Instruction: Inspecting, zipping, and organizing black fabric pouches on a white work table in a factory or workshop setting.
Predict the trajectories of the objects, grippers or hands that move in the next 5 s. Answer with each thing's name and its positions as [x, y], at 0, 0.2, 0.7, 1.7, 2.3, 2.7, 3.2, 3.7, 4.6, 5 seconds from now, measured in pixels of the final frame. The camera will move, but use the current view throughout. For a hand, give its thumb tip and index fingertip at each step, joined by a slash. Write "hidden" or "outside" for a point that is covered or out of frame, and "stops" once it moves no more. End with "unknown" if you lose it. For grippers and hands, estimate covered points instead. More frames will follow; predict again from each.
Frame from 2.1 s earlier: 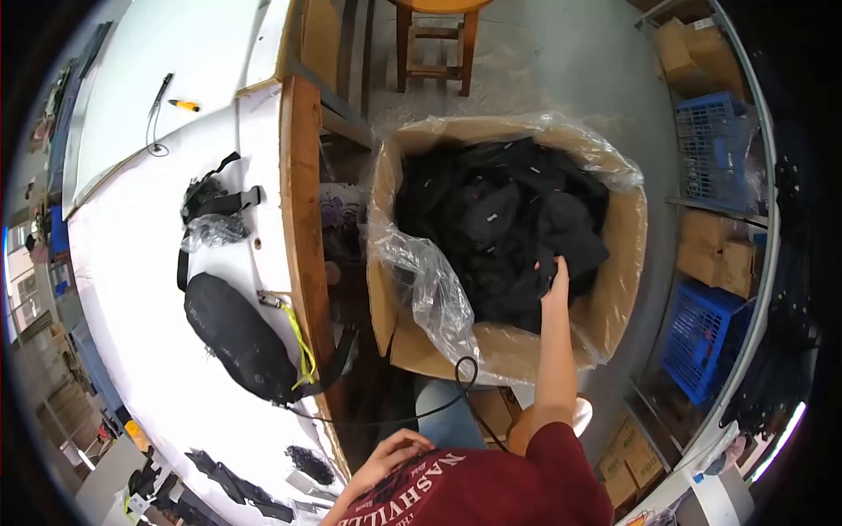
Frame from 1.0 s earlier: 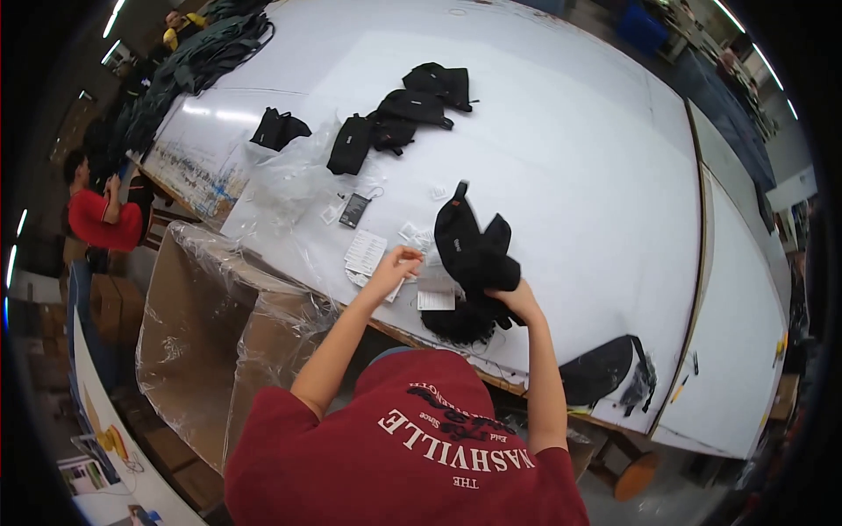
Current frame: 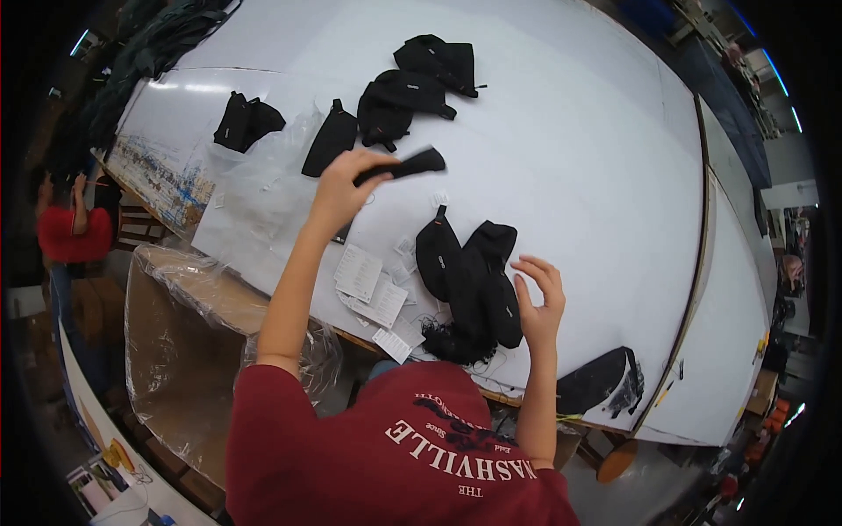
black zippered pouch: [401, 166] [467, 321] [483, 409] [449, 443] [440, 439] [459, 438] [458, 411] [447, 369] [441, 382] [448, 383]
left hand: [387, 176]/[392, 161] [450, 300]/[465, 279] [430, 349]/[434, 341] [411, 398]/[398, 387] [416, 377]/[402, 370] [429, 390]/[447, 377] [421, 338]/[428, 348] [418, 356]/[457, 340] [424, 366]/[446, 344] [435, 370]/[455, 358]
right hand: [516, 279]/[520, 261] [483, 319]/[497, 279] [510, 394]/[517, 378] [484, 433]/[494, 428] [457, 452]/[469, 425] [505, 428]/[508, 393] [498, 399]/[494, 401] [488, 394]/[478, 389] [457, 438]/[476, 429] [459, 439]/[465, 436]

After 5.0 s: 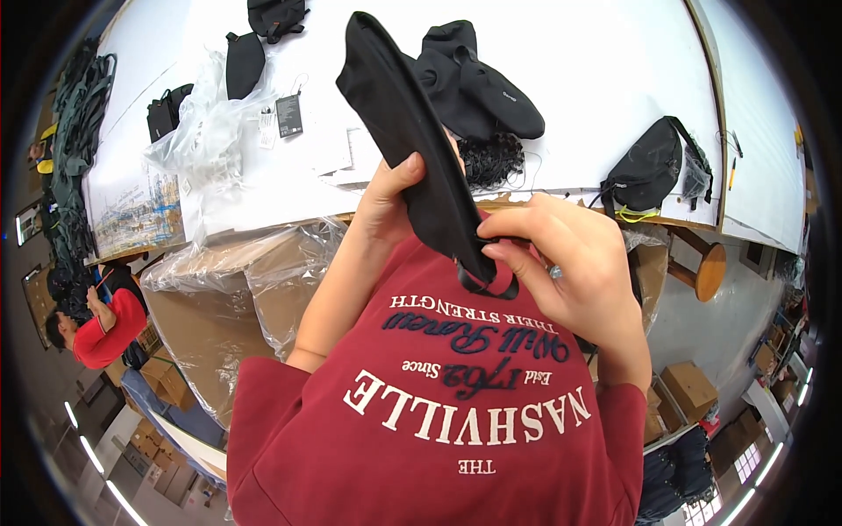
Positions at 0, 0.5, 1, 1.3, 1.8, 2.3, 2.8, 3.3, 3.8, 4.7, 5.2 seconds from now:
black zippered pouch: [414, 145] [425, 132] [466, 144] [462, 206] [467, 245] [465, 241] [524, 26] [526, 35] [515, 21] stops
black zippered pouch: [276, 17] [276, 17] [276, 17] [276, 17] [276, 17] [276, 17] [276, 17] [276, 17] [272, 3] [478, 48] [493, 93]
left hand: [410, 158]/[442, 142] [423, 128]/[444, 123] [413, 163]/[372, 103] [393, 194]/[386, 142] [388, 264]/[395, 243] [410, 226]/[401, 219] [417, 150]/[412, 140] [289, 39]/[264, 46] [259, 38]/[251, 45] [453, 175]/[449, 117] [484, 199]/[488, 188]
right hand: [498, 246]/[501, 233] [507, 228]/[512, 205] [514, 204]/[525, 140] [531, 206]/[513, 168] [530, 292]/[528, 267] [534, 241]/[542, 226] [526, 71]/[534, 64] [563, 151]/[562, 145] [493, 53]/[522, 27] [511, 73]/[486, 60] [523, 98]/[497, 85]

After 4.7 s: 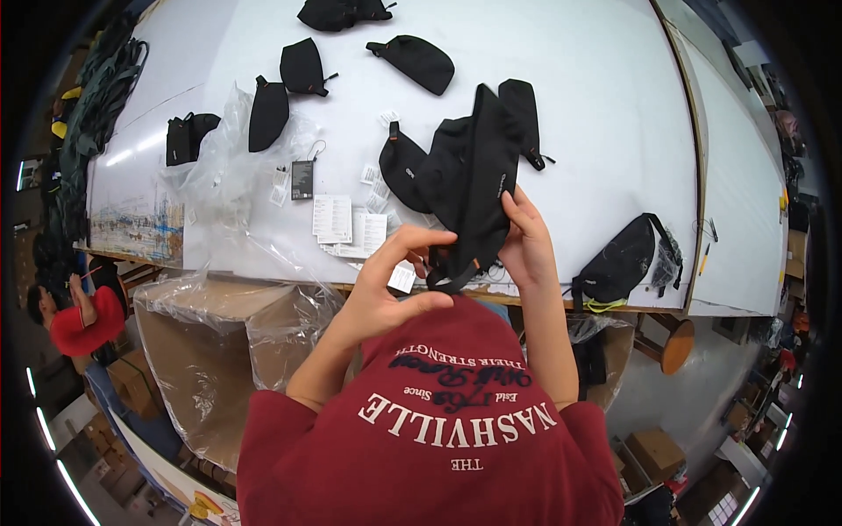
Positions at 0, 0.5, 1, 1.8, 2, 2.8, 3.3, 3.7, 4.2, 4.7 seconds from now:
black zippered pouch: [484, 184] [489, 239] [458, 295] [462, 266] [464, 265] [461, 271] [434, 252] [449, 254] [454, 326] [446, 396]
left hand: [445, 289]/[449, 240] [466, 308]/[471, 300] [405, 230]/[395, 210] [433, 249]/[431, 202] [436, 246]/[432, 206] [448, 225]/[463, 219] [408, 197]/[436, 201] [403, 230]/[423, 213] [395, 295]/[401, 279] [369, 432]/[390, 383]
right hand: [507, 193]/[488, 173] [514, 214]/[494, 199] [476, 237]/[453, 227] [498, 250]/[509, 259] [494, 251]/[505, 260] [498, 244]/[507, 236] [454, 320]/[462, 307] [477, 291]/[469, 258] [501, 330]/[521, 297] [522, 435]/[531, 405]

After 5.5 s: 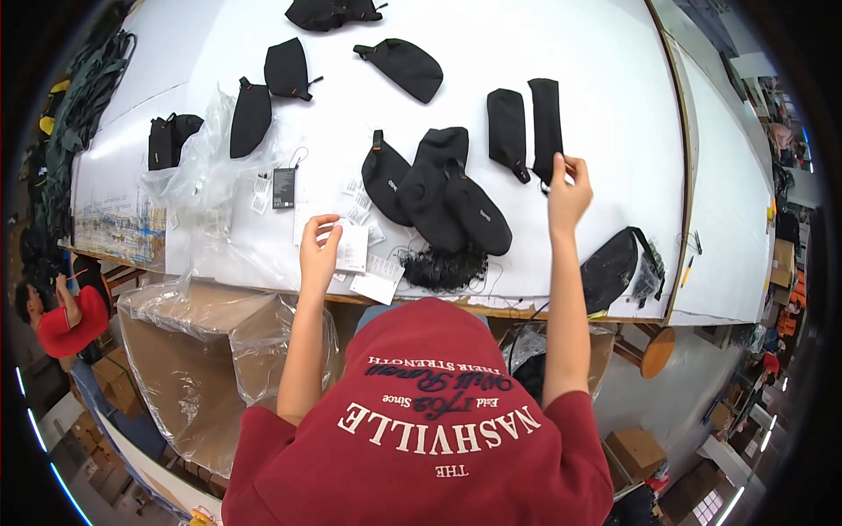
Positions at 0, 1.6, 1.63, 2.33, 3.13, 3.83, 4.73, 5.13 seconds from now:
black zippered pouch: [546, 128] [523, 139] stops
black zippered pouch: [250, 118] [444, 266] [440, 268] [435, 295] [418, 385] [421, 304] [388, 290] [389, 293]
left hand: [338, 228]/[335, 218] [371, 258]/[382, 218] [383, 275]/[395, 233] [395, 291]/[394, 253] [372, 379]/[363, 355] [382, 276]/[395, 280] [400, 268]/[422, 253] [396, 265]/[417, 251]
right hand: [559, 154]/[560, 162] [475, 295]/[479, 256] [474, 302]/[478, 263] [472, 342]/[498, 269] [484, 394]/[490, 385] [495, 297]/[475, 275] [462, 276]/[482, 254] [449, 291]/[463, 286]

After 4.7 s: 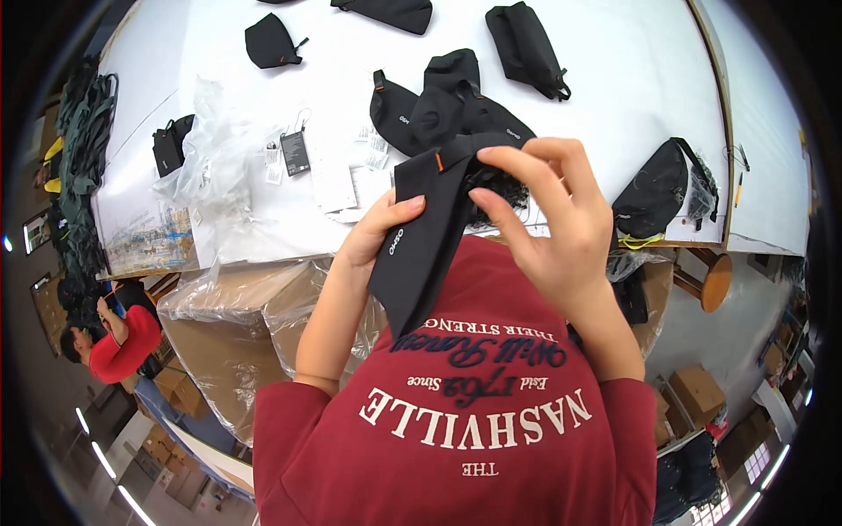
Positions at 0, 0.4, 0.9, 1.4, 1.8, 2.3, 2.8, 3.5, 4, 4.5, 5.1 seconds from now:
black zippered pouch: [424, 237] [421, 239] [418, 238] [424, 242] [425, 242] [427, 244] [431, 245] [429, 237] [420, 226] [465, 244] [470, 265]
left hand: [418, 201]/[442, 184] [412, 199]/[437, 182] [413, 194]/[433, 177] [425, 195]/[444, 182] [425, 192]/[444, 182] [429, 197]/[447, 186] [436, 200]/[455, 180] [430, 206]/[449, 196] [403, 182]/[434, 177] [437, 220]/[438, 199] [476, 240]/[479, 218]
right hand: [484, 192]/[500, 159] [472, 213]/[486, 204] [474, 231]/[476, 214] [483, 227]/[483, 219] [463, 235]/[467, 213] [474, 223]/[484, 218] [483, 230]/[487, 223] [467, 219]/[476, 204] [462, 243]/[463, 233] [497, 231]/[505, 241] [530, 239]/[535, 237]

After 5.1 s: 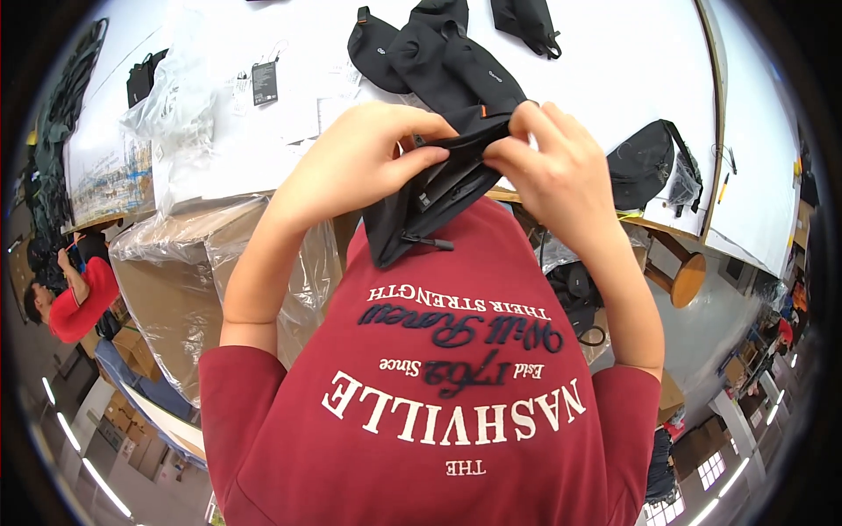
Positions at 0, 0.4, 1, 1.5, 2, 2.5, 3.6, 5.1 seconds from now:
black zippered pouch: [434, 188] [464, 208] [511, 232] [534, 254] [526, 267] [511, 250] [525, 120] [585, 172]
left hand: [444, 158]/[450, 137] [465, 177]/[468, 161] [530, 209]/[536, 196] [530, 256]/[541, 230] [519, 263]/[536, 241] [523, 241]/[528, 212] [522, 146]/[531, 118] [587, 195]/[579, 139]
right hand: [506, 167]/[511, 164] [532, 192]/[560, 130] [574, 238]/[570, 216] [595, 254]/[576, 244] [633, 249]/[622, 230] [572, 247]/[561, 224] [566, 164]/[581, 172] [658, 138]/[681, 128]

